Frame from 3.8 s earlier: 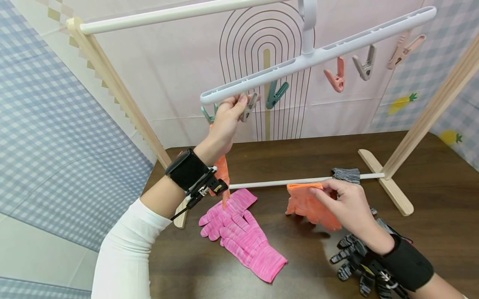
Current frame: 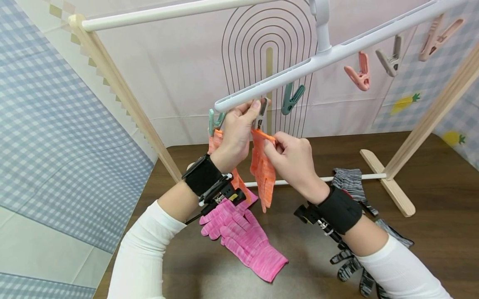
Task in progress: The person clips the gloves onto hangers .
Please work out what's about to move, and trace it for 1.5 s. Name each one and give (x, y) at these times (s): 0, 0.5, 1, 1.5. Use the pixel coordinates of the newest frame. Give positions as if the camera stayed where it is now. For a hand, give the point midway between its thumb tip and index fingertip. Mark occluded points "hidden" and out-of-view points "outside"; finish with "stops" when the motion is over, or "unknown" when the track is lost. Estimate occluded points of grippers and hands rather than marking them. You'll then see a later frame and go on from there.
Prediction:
right hand: (273, 147) (272, 145) (266, 140) (264, 132)

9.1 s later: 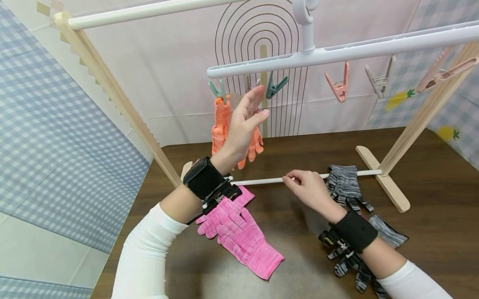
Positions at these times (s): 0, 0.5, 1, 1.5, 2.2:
left hand: (267, 99) (268, 96) (269, 91) (270, 90) (272, 88)
right hand: (285, 179) (281, 189) (277, 204) (275, 218) (273, 229)

